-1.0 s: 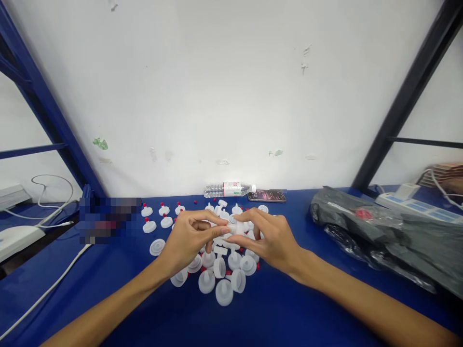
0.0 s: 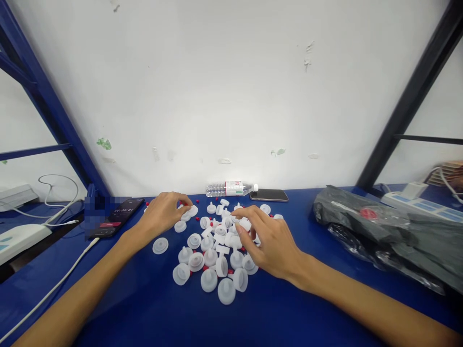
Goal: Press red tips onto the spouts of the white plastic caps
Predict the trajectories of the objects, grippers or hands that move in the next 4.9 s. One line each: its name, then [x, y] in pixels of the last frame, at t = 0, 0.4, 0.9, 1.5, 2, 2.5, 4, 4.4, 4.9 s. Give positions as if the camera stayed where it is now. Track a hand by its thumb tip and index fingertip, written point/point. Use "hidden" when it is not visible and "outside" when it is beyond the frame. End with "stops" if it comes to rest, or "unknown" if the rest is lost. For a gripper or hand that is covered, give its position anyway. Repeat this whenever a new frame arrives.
white plastic spout cap: [192, 210] [191, 224] hidden hidden hidden hidden hidden hidden hidden
white plastic spout cap: hidden hidden [235, 236] [236, 236] [236, 235] [236, 234] [223, 228] [223, 227] [226, 223]
small red tip: hidden hidden hidden hidden hidden hidden [212, 224] [214, 217] [224, 217]
left hand: [188, 206]/[191, 209] [187, 219]/[192, 222] [204, 219]/[198, 227] [210, 225]/[192, 239] [205, 223]/[201, 230] [213, 218]/[207, 216] [211, 225]/[214, 226] [214, 217]/[214, 218] [227, 217]/[227, 218]
right hand: [239, 227]/[233, 216] [243, 228]/[235, 225] [235, 233]/[239, 239] [234, 237]/[239, 246] [234, 238]/[240, 246] [234, 237]/[237, 243] [230, 235]/[221, 223] [231, 235]/[220, 226] [231, 238]/[219, 230]

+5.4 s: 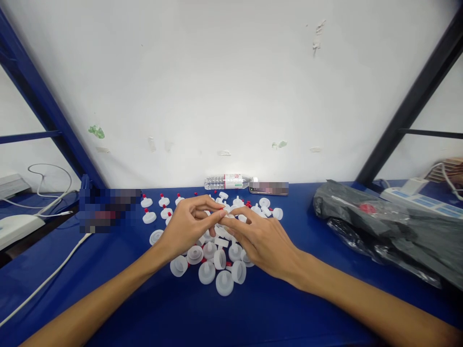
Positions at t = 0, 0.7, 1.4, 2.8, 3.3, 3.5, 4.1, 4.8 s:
white plastic spout cap: [225, 219] [189, 196] [170, 204] [179, 208] [179, 209] [179, 209] hidden hidden
white plastic spout cap: [239, 272] [239, 272] [239, 272] [239, 272] [239, 272] [239, 272] [232, 266] [226, 259]
small red tip: [224, 212] [189, 187] hidden [178, 201] [178, 202] [179, 201] hidden hidden
left hand: [228, 213]/[225, 213] [190, 188]/[189, 189] [172, 196]/[172, 198] [177, 203]/[177, 205] [177, 207]/[178, 207] [181, 205]/[179, 204] [201, 209]/[204, 208] [204, 205]/[202, 206]
right hand: [235, 228]/[219, 219] [234, 230]/[223, 220] [232, 234]/[221, 229] [231, 235]/[223, 232] [225, 251]/[234, 253] [220, 264]/[229, 258] [220, 271]/[226, 263] [229, 245]/[233, 249]

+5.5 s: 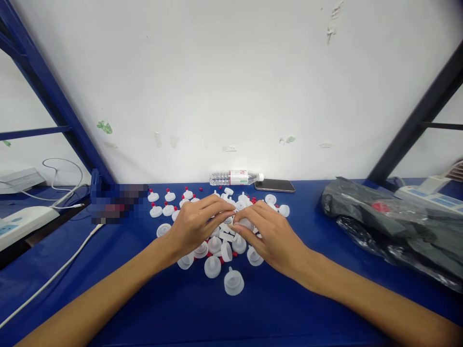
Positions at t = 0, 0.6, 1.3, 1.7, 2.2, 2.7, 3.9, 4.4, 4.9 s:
white plastic spout cap: [237, 220] [243, 219] [206, 188] [201, 206] [201, 210] [201, 210] hidden [200, 210] [200, 210]
white plastic spout cap: [234, 282] [234, 282] [234, 282] [234, 282] [234, 282] [231, 277] [241, 224] [239, 229] [239, 230]
small red tip: [234, 211] [241, 219] hidden hidden hidden hidden hidden hidden hidden
left hand: [231, 214]/[235, 212] [238, 223]/[244, 223] [202, 187]/[203, 187] [200, 199]/[203, 203] [200, 204]/[203, 210] [200, 204]/[204, 209] [238, 258]/[233, 246] [232, 260]/[234, 251] [224, 265]/[229, 263]
right hand: [234, 226]/[236, 227] [234, 224]/[242, 212] [241, 218]/[237, 199] [239, 221]/[235, 203] [236, 231]/[230, 220] [227, 267]/[236, 260] [245, 216]/[248, 220] [242, 218]/[247, 222] [241, 224]/[246, 226]

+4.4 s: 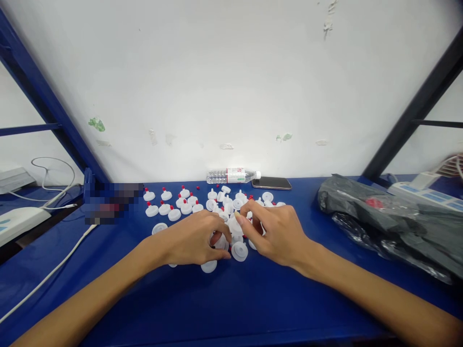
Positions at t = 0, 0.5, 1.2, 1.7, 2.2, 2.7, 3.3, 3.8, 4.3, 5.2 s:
white plastic spout cap: [236, 227] [236, 228] [234, 234] [233, 222] [230, 220] [231, 218] [161, 186] [154, 201] stops
small red tip: hidden hidden [219, 255] [226, 210] [233, 206] [233, 207] [182, 199] [155, 195] [155, 195] hidden
left hand: [230, 258]/[231, 249] [222, 263]/[226, 261] [213, 255]/[223, 262] [229, 211]/[226, 211] [233, 207]/[235, 204] [236, 211]/[236, 206] [162, 177]/[163, 178] [154, 197]/[153, 197] [158, 196]/[153, 197] [162, 192]/[155, 194]
right hand: [239, 216]/[244, 220] [238, 222]/[243, 223] [235, 225]/[241, 229] [231, 225]/[235, 219] [230, 231]/[231, 223] [229, 229]/[233, 218] [238, 219]/[234, 215] [241, 218]/[236, 216] [239, 218]/[236, 221] [239, 219]/[236, 226]

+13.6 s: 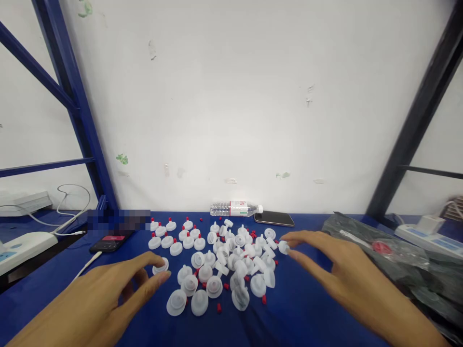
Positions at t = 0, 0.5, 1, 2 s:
white plastic spout cap: [240, 295] [240, 295] [241, 297] [254, 283]
right hand: [292, 250]/[281, 243] [256, 304]/[245, 302] [250, 318]/[241, 310] [249, 287]/[237, 237]

